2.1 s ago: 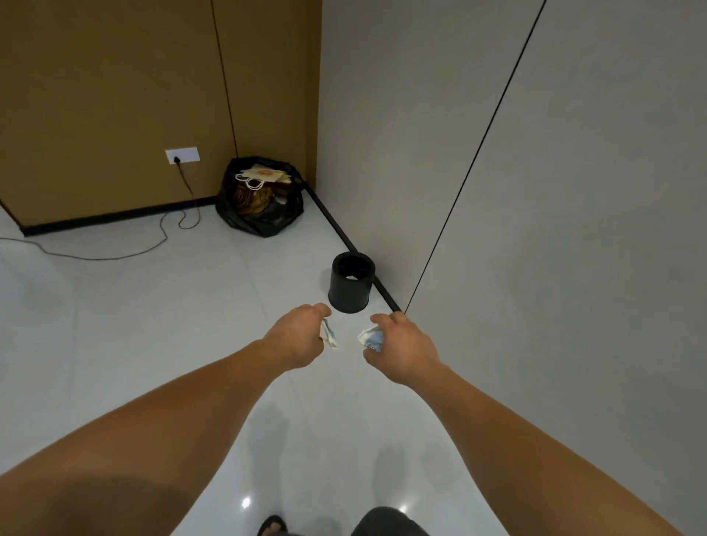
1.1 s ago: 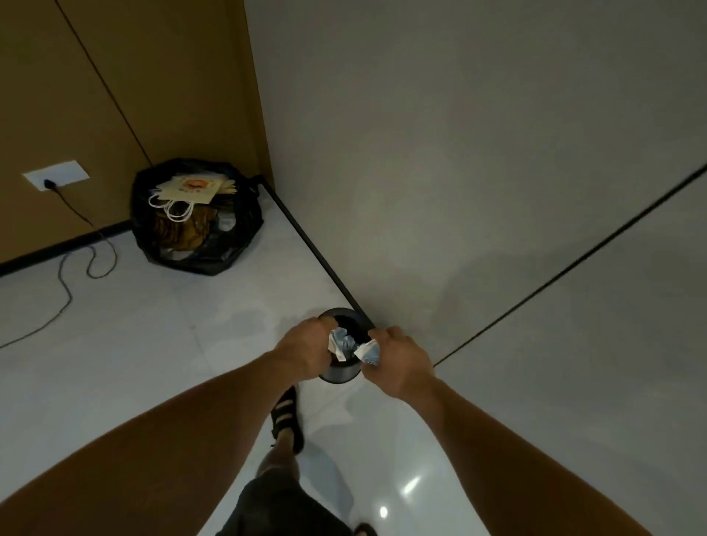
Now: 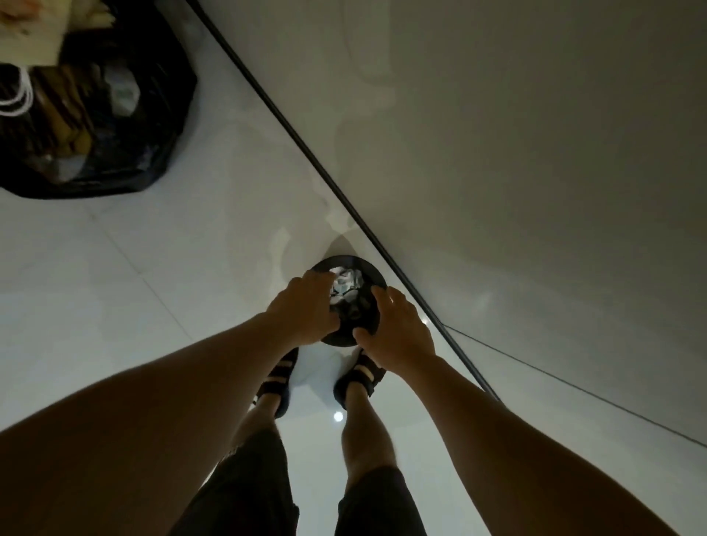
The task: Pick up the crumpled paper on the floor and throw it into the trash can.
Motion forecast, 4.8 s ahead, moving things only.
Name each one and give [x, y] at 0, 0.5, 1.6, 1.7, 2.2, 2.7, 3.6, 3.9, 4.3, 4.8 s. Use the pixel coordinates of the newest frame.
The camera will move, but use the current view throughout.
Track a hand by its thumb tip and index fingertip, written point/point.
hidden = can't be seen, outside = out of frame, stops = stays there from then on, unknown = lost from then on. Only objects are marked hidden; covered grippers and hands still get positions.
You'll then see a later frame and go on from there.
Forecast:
left hand: [337, 317]/[333, 271] [394, 409]/[403, 320] unknown
right hand: [355, 326]/[375, 283] [419, 428]/[507, 366] unknown

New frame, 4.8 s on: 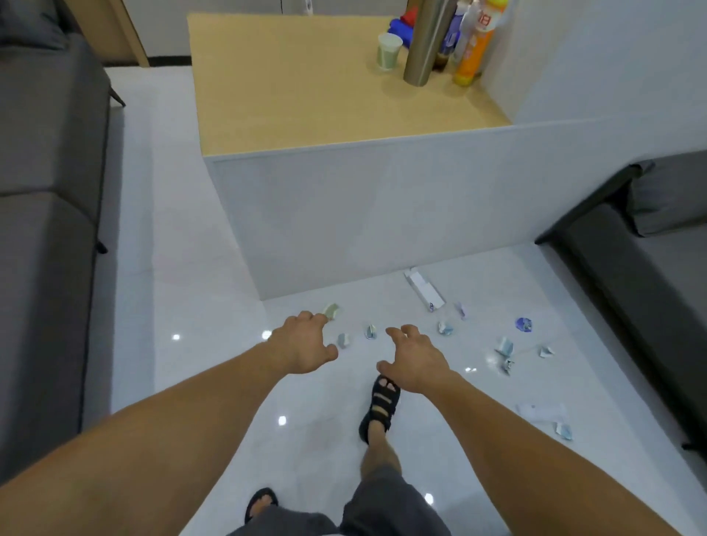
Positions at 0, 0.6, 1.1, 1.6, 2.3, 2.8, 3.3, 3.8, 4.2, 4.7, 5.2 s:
crumpled blue and white paper cup: [344, 340] [344, 340] [344, 340] [328, 346] [292, 343] [207, 371] outside outside hidden hidden hidden
crumpled blue and white paper cup: [371, 330] [371, 330] [360, 336] [339, 331] [325, 332] [252, 323] [94, 534] outside hidden hidden hidden
left hand: [336, 345]/[323, 314] [346, 329]/[337, 320] [347, 341]/[340, 335] [332, 341]/[330, 339] [291, 339]/[289, 336] [201, 370]/[197, 368] outside unknown
right hand: [379, 361]/[389, 326] [371, 324]/[371, 311] [364, 340]/[360, 330] [338, 347]/[336, 321] [324, 339]/[319, 325] [252, 332]/[234, 315] outside unknown

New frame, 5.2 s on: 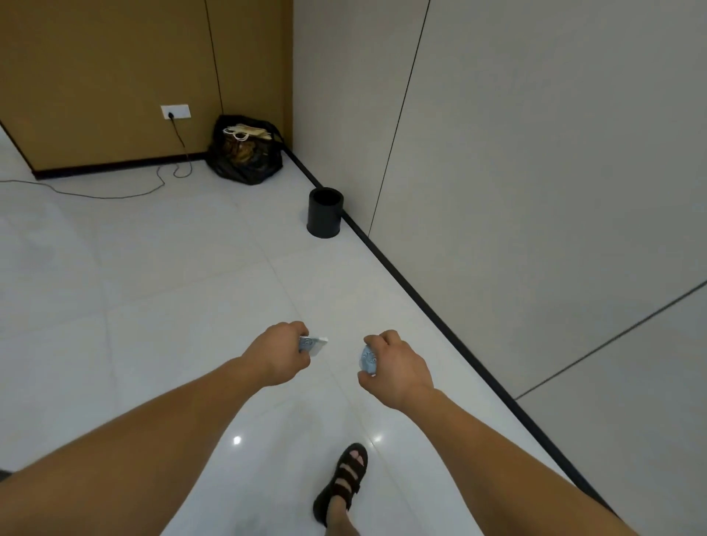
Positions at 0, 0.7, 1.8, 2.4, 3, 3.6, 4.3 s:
crumpled blue and white paper cup: [313, 346] [297, 196] [323, 119] [326, 162] hidden hidden hidden
crumpled blue and white paper cup: [369, 359] [333, 197] [339, 123] [333, 165] hidden hidden hidden
left hand: [303, 350]/[304, 334] [293, 196]/[291, 189] [320, 118]/[321, 118] [325, 160]/[324, 163] [327, 176]/[324, 176] [339, 125]/[343, 127] [370, 177]/[391, 184]
right hand: [359, 368]/[366, 335] [327, 201]/[331, 186] [335, 124]/[338, 119] [329, 164]/[335, 164] [331, 179]/[338, 179] [342, 128]/[357, 130] [359, 189]/[375, 203]

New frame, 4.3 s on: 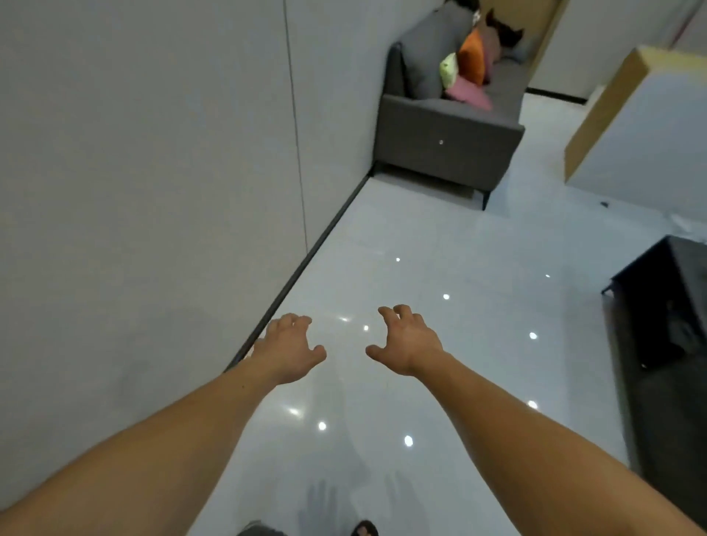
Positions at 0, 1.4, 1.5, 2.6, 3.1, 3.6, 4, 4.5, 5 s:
crumpled blue and white paper cup: hidden [691, 241] [691, 241] [691, 241] [691, 241] [691, 241] [691, 241] [686, 240] [662, 204]
left hand: [323, 345]/[306, 315] [600, 153]/[592, 145] [603, 149]/[595, 142] [691, 112]/[683, 109] outside outside [689, 158]/[679, 160] [664, 216]/[657, 217] [667, 201]/[656, 204]
right hand: [368, 345]/[383, 305] [631, 177]/[648, 171] [636, 171]/[653, 164] outside outside outside [705, 175]/[706, 177] [683, 241]/[687, 239] [657, 207]/[660, 204]

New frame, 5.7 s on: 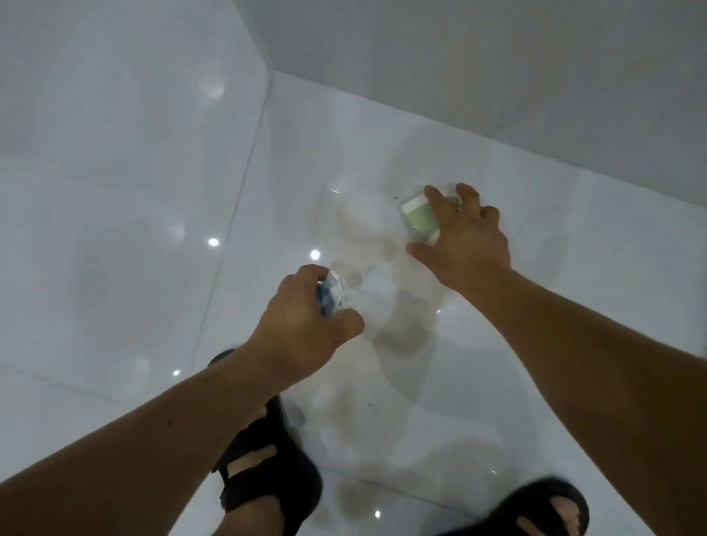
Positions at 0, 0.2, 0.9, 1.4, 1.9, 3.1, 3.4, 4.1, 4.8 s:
crumpled blue and white paper cup: [330, 293] [293, 280] hidden hidden hidden hidden hidden hidden hidden
crumpled green paper cup: [424, 217] [415, 236] hidden hidden hidden hidden hidden hidden hidden
left hand: [359, 309]/[336, 278] [329, 295]/[301, 262] unknown
right hand: [412, 244]/[433, 187] [409, 256]/[421, 216] unknown

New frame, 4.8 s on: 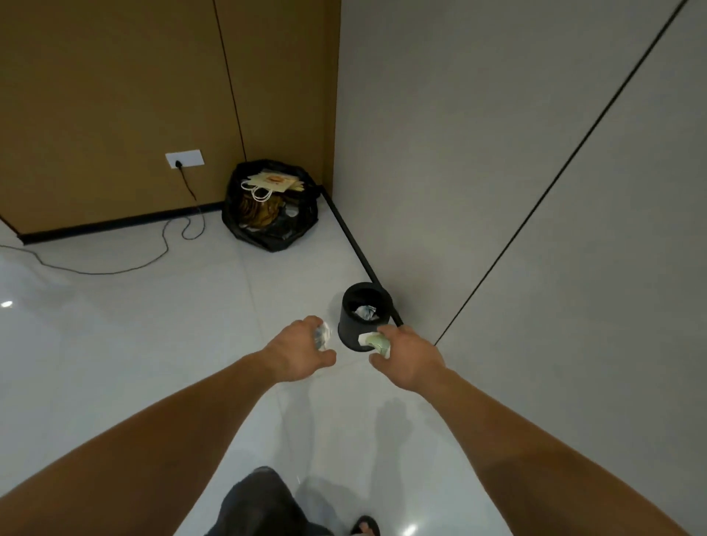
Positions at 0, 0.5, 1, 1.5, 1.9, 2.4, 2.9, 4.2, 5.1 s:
crumpled blue and white paper cup: [321, 335] [345, 229] [376, 240] [365, 287] hidden hidden hidden hidden hidden
crumpled green paper cup: [376, 343] [370, 249] [388, 252] [372, 290] [372, 265] hidden hidden hidden hidden
left hand: [335, 351]/[320, 319] [350, 240]/[346, 227] [379, 246]/[374, 243] [369, 290]/[365, 284] [365, 263]/[366, 257] [389, 245]/[405, 242] [400, 379]/[445, 385] unknown
right hand: [372, 352]/[378, 327] [365, 254]/[376, 243] [384, 259]/[393, 256] [366, 296]/[377, 292] [369, 277]/[387, 277] [393, 261]/[420, 270] [387, 426]/[419, 479] unknown

